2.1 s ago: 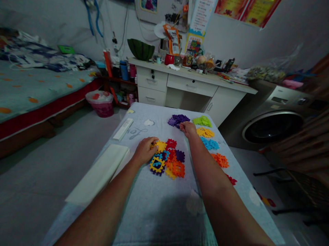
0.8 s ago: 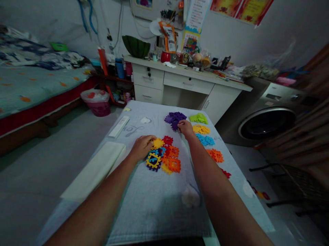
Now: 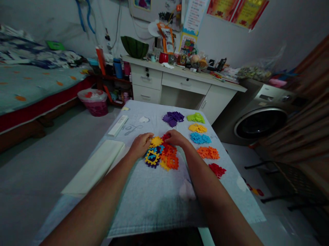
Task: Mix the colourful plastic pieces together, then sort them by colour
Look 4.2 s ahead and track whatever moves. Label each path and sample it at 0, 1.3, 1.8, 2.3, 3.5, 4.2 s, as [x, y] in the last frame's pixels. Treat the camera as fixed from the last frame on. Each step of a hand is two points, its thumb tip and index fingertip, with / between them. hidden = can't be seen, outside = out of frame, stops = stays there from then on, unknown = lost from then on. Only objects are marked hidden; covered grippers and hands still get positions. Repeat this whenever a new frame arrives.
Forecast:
red open toothed piece: hidden [164, 140] [162, 137] [193, 157] hidden hidden
red toothed piece: hidden hidden hidden [167, 150] [167, 149] [204, 168]
left hand: [150, 141]/[154, 136] [161, 147]/[160, 139] [161, 163]/[161, 139] [161, 153]/[158, 141] [155, 141]/[156, 139] [157, 144]/[157, 142]
right hand: [166, 142]/[165, 139] [179, 151]/[177, 149] [166, 141]/[165, 139] [199, 156]/[197, 156] [172, 150]/[170, 147] [209, 166]/[206, 167]

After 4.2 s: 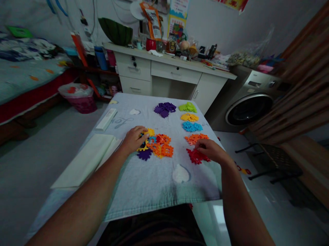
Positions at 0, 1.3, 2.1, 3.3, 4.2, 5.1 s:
orange toothed piece: [164, 139] [166, 140] [197, 137] hidden hidden hidden
orange toothed ring piece: hidden [162, 139] [162, 139] [187, 137] hidden hidden
right hand: [200, 150]/[197, 151] [166, 137]/[168, 135] [202, 132]/[199, 131] [191, 135]/[188, 132] [173, 147]/[173, 145] [181, 136]/[181, 136]

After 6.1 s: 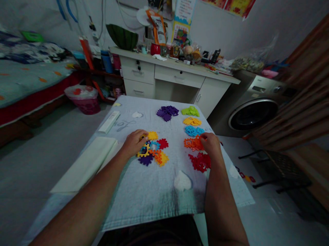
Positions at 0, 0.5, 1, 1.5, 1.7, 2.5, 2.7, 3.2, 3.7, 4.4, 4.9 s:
orange open toothed piece: [158, 156] [158, 156] [158, 155] [200, 140] hidden hidden hidden hidden hidden hidden hidden
red solid square piece: [162, 143] [162, 143] [162, 143] [162, 143] [162, 143] [168, 144] [168, 146] [210, 155] hidden hidden hidden
yellow solid square piece: [153, 136] [153, 136] [153, 136] [153, 136] [153, 136] [153, 136] [153, 136] [153, 136] [153, 136] [170, 133] [189, 120]
left hand: [147, 138]/[149, 136] [148, 138]/[149, 136] [148, 138]/[149, 136] [148, 138]/[150, 135] [148, 138]/[150, 136] [146, 136]/[149, 134] [147, 137]/[149, 135] [147, 137]/[148, 135] [143, 135]/[145, 134] [145, 145]/[146, 136] [148, 141]/[147, 136]
right hand: [203, 139]/[199, 137] [165, 151]/[169, 149] [157, 159]/[158, 150] [200, 141]/[201, 134] [198, 139]/[200, 132] [170, 149]/[168, 136] [172, 150]/[169, 140] [215, 157]/[211, 149] [195, 151]/[191, 144] [173, 136]/[169, 128] [193, 121]/[192, 119]

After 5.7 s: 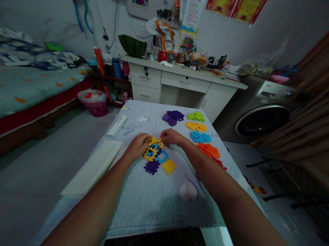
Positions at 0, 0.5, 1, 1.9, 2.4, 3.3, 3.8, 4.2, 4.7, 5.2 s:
yellow toothed ring piece: [158, 143] [177, 134] [193, 126] hidden hidden hidden hidden hidden hidden hidden
yellow lattice square piece: [149, 141] [153, 141] [153, 141] [164, 132] [202, 126] hidden hidden hidden hidden hidden
yellow square frame piece: [150, 154] [150, 154] [150, 154] [150, 154] [150, 154] [147, 156] [149, 150] [195, 122] [196, 124] hidden

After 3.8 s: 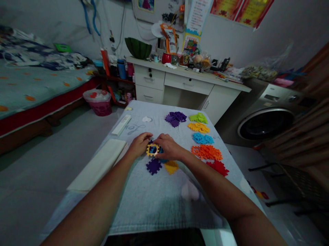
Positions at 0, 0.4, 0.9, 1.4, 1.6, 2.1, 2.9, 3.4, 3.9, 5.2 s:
yellow square frame piece: [153, 150] [197, 123] [198, 125] hidden hidden hidden hidden hidden hidden hidden
purple gear piece: [154, 144] [154, 144] [154, 144] [154, 144] [153, 145] [163, 134] [175, 121] hidden hidden hidden
blue toothed ring piece: [156, 152] [156, 152] [156, 152] [156, 152] [156, 152] [156, 152] [156, 152] [156, 152] [156, 152] [203, 138]
right hand: [156, 156]/[154, 145] [196, 127]/[198, 121] [200, 127]/[203, 124] [166, 146]/[163, 143] [158, 143]/[156, 141] [168, 133]/[168, 133] [178, 121]/[180, 119] [171, 128]/[169, 126] [160, 159]/[157, 149] [206, 138]/[206, 132]

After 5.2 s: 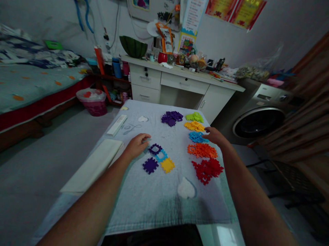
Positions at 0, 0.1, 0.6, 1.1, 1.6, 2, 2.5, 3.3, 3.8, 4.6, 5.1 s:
purple square frame piece: [155, 149] [155, 149] [155, 148] [170, 123] [171, 121] hidden hidden hidden hidden hidden hidden
purple solid square piece: [150, 165] [150, 165] [150, 165] [150, 165] [150, 165] [150, 165] [150, 163] [170, 120] hidden hidden hidden
blue square frame piece: [161, 156] [161, 156] [161, 156] [161, 156] [161, 156] [161, 156] [161, 156] [161, 156] [161, 156] [187, 134] [196, 136]
right hand: [202, 137]/[202, 131] [192, 137]/[191, 131] [155, 156]/[155, 145] [170, 128]/[170, 124] [172, 124]/[171, 122] [160, 143]/[158, 140] [152, 173]/[148, 159] [170, 123]/[172, 117] [168, 134]/[166, 130] [183, 139]/[183, 129] [200, 136]/[201, 130]

